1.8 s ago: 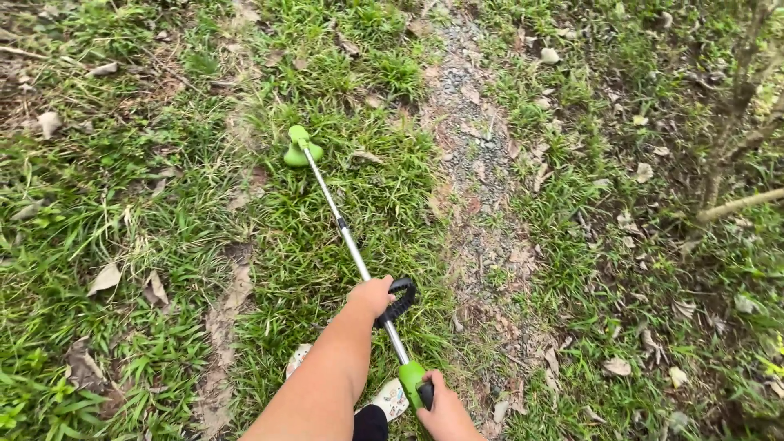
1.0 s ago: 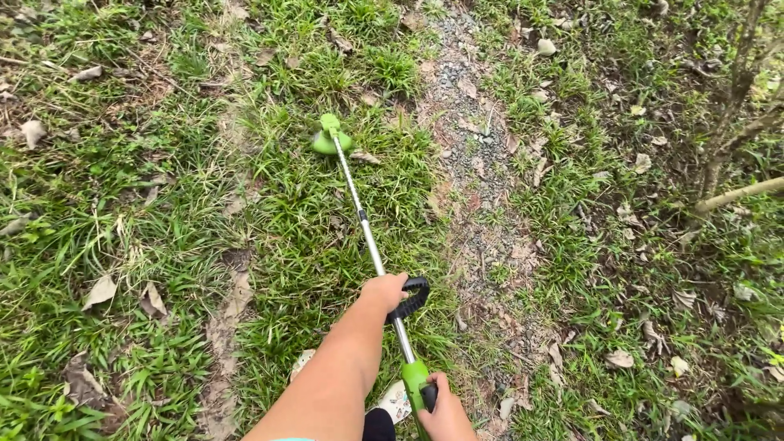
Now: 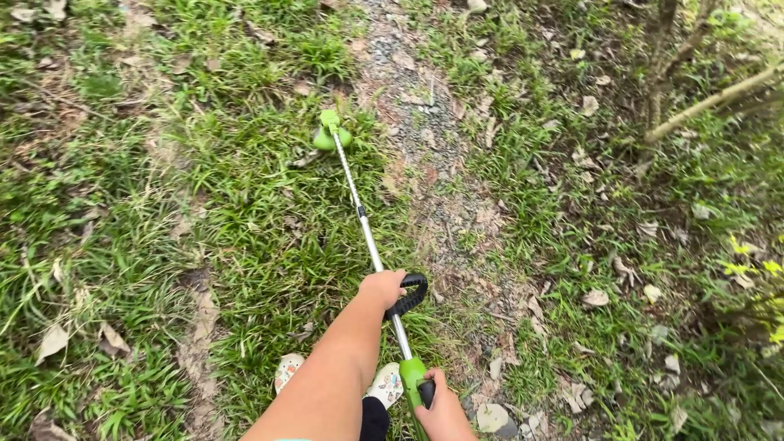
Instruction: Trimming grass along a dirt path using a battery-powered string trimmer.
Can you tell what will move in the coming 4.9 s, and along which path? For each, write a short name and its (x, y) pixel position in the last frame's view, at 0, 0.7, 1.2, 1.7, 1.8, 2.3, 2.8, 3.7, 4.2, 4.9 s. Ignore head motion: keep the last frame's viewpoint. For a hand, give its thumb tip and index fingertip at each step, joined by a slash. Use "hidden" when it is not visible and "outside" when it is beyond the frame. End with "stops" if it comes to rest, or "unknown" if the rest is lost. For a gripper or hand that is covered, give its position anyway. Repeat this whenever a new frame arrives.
green and silver string trimmer: (371, 247) (398, 240) (402, 233) (386, 244) (374, 244) (311, 247) (272, 240) (265, 229) (302, 228) (331, 226)
left hand: (404, 291)/(398, 289) (425, 283)/(418, 280) (426, 277)/(421, 274) (418, 287)/(411, 286) (407, 285)/(402, 284) (355, 278)/(347, 277) (318, 269)/(310, 269) (310, 260)/(305, 260) (341, 265)/(336, 265) (374, 272)/(369, 269)
right hand: (420, 408)/(424, 383) (427, 395)/(434, 369) (429, 385)/(436, 360) (435, 401)/(437, 374) (429, 399)/(431, 372) (395, 385)/(393, 358) (360, 372)/(358, 346) (349, 366)/(349, 338) (362, 384)/(366, 352) (402, 397)/(407, 364)

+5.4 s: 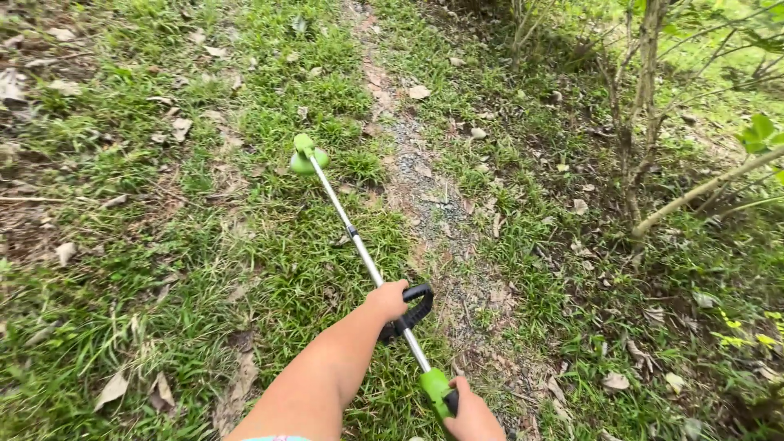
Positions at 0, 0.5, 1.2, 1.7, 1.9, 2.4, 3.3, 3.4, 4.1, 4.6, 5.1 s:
green and silver string trimmer: (370, 263) (359, 272) (392, 285) (398, 273) (387, 264) (345, 198) (337, 149) (340, 143) (345, 128) (336, 126) (330, 131)
left hand: (402, 304)/(406, 298) (411, 317)/(405, 313) (427, 319)/(430, 316) (419, 297)/(421, 289) (411, 290)/(411, 274) (371, 228)/(374, 224) (359, 179)/(363, 175) (361, 173)/(363, 169) (362, 157)/(364, 156) (340, 156)/(350, 150) (333, 155)/(343, 159)
right hand: (444, 422)/(446, 392) (459, 436)/(453, 402) (511, 424)/(501, 397) (501, 388)/(495, 365) (488, 383)/(482, 363) (425, 302)/(421, 288) (395, 232)/(394, 221) (397, 220)/(396, 210) (399, 187)/(396, 182) (363, 179)/(362, 174) (355, 187)/(356, 183)

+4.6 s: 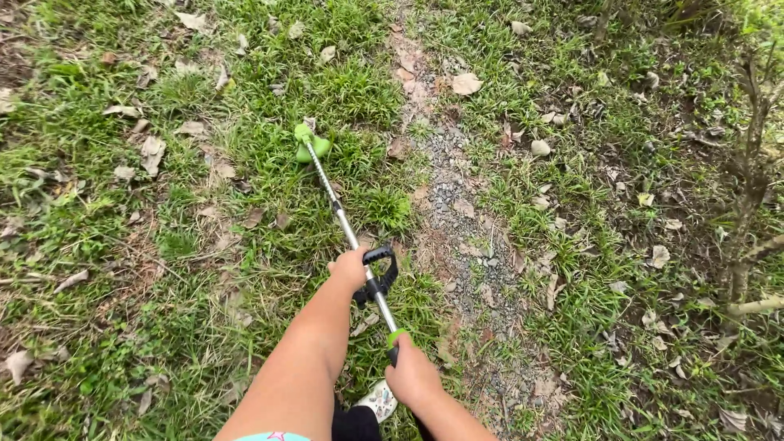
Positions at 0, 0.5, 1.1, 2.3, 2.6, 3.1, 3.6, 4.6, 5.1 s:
green and silver string trimmer: (352, 236) (344, 233) (356, 243) (369, 256) (384, 267) (385, 269) (379, 255) (364, 288) (329, 310)
left hand: (358, 268)/(372, 251) (348, 263)/(363, 266) (378, 286)/(388, 280) (396, 306)/(397, 305) (409, 315)/(405, 312) (410, 316)/(409, 313) (399, 301)/(398, 300) (401, 331)/(399, 331) (371, 346)/(367, 344)
right hand: (392, 371)/(391, 351) (379, 362)/(381, 344) (405, 390)/(415, 372) (408, 425)/(409, 391) (416, 434)/(422, 401) (418, 436)/(423, 403) (402, 411)/(409, 382) outside/(440, 416) outside/(413, 431)

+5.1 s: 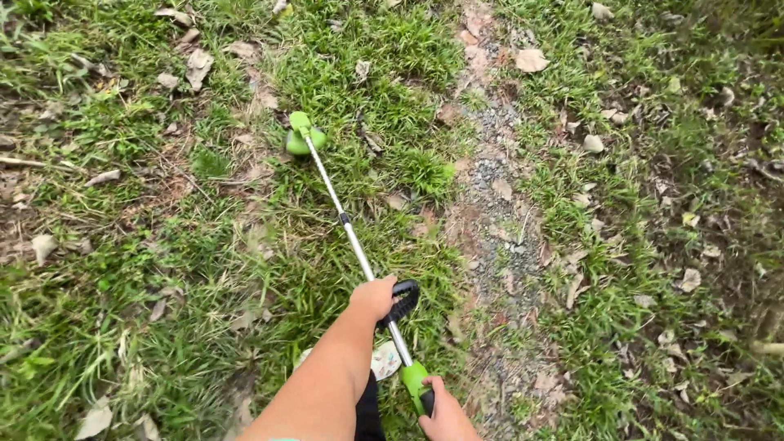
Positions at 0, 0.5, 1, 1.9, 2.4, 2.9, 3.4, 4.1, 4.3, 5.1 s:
green and silver string trimmer: (358, 252) (362, 276) (410, 315) (435, 326) (422, 309) (438, 326) (424, 342) (377, 349) (385, 346) (363, 320)
left hand: (394, 297)/(390, 295) (392, 331)/(387, 325) (429, 377)/(424, 372) (441, 388)/(442, 387) (429, 366)/(427, 364) (440, 392)/(442, 389) (441, 411)/(438, 408) (402, 401)/(400, 401) (407, 403)/(407, 400) (383, 371)/(383, 369)
right hand: (420, 418)/(421, 388) outside/(405, 430) outside outside outside outside outside outside outside outside

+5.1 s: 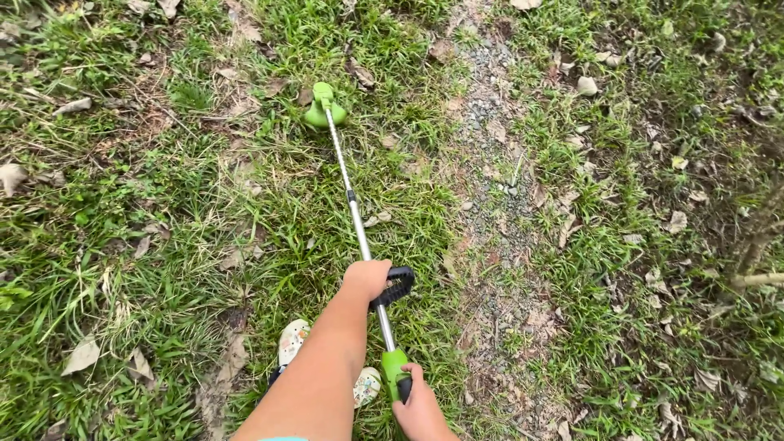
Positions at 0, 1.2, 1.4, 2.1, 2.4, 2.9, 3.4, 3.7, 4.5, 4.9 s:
green and silver string trimmer: (361, 234) (355, 230) (369, 231) (366, 256) (356, 250) (374, 219) (346, 141) (322, 93) (346, 75) (377, 70)
left hand: (382, 285)/(382, 283) (378, 280)/(373, 278) (388, 284)/(387, 282) (397, 309)/(393, 306) (387, 300)/(386, 298) (396, 261)/(396, 264) (360, 188)/(363, 186) (339, 139)/(342, 142) (352, 116)/(356, 122) (367, 106)/(396, 100)
right hand: (397, 406)/(400, 372) (390, 401)/(395, 370) (394, 406)/(399, 373) (411, 431)/(414, 398) (408, 422)/(411, 386) (406, 384)/(410, 351) (374, 290)/(381, 263) (347, 238)/(354, 212) (344, 213)/(357, 193) (356, 198)/(369, 181)

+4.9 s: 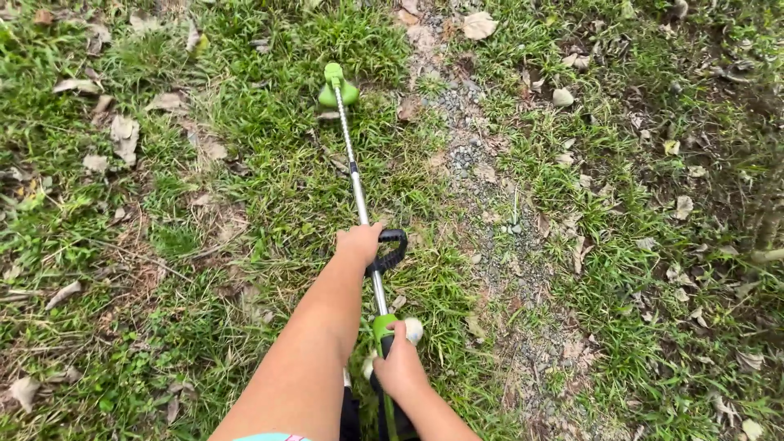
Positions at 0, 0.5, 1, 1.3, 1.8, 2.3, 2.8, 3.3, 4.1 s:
green and silver string trimmer: (361, 206) (381, 154) (405, 123) (404, 109) (392, 98) (356, 97) (370, 114) (411, 134) (420, 146)
left hand: (360, 242)/(386, 220) (386, 191)/(395, 193) (413, 161)/(420, 164) (414, 147)/(418, 152) (396, 140)/(407, 142) (373, 139)/(378, 143) (380, 155)/(390, 158) (415, 172)/(424, 176) (425, 184)/(434, 187)
right hand: (379, 361)/(386, 331) (410, 292)/(413, 268) (436, 255)/(440, 231) (422, 241)/(429, 219) (407, 230)/(414, 210) (396, 231)/(399, 208) (407, 247)/(411, 226) (435, 271)/(440, 249) (451, 286)/(453, 261)

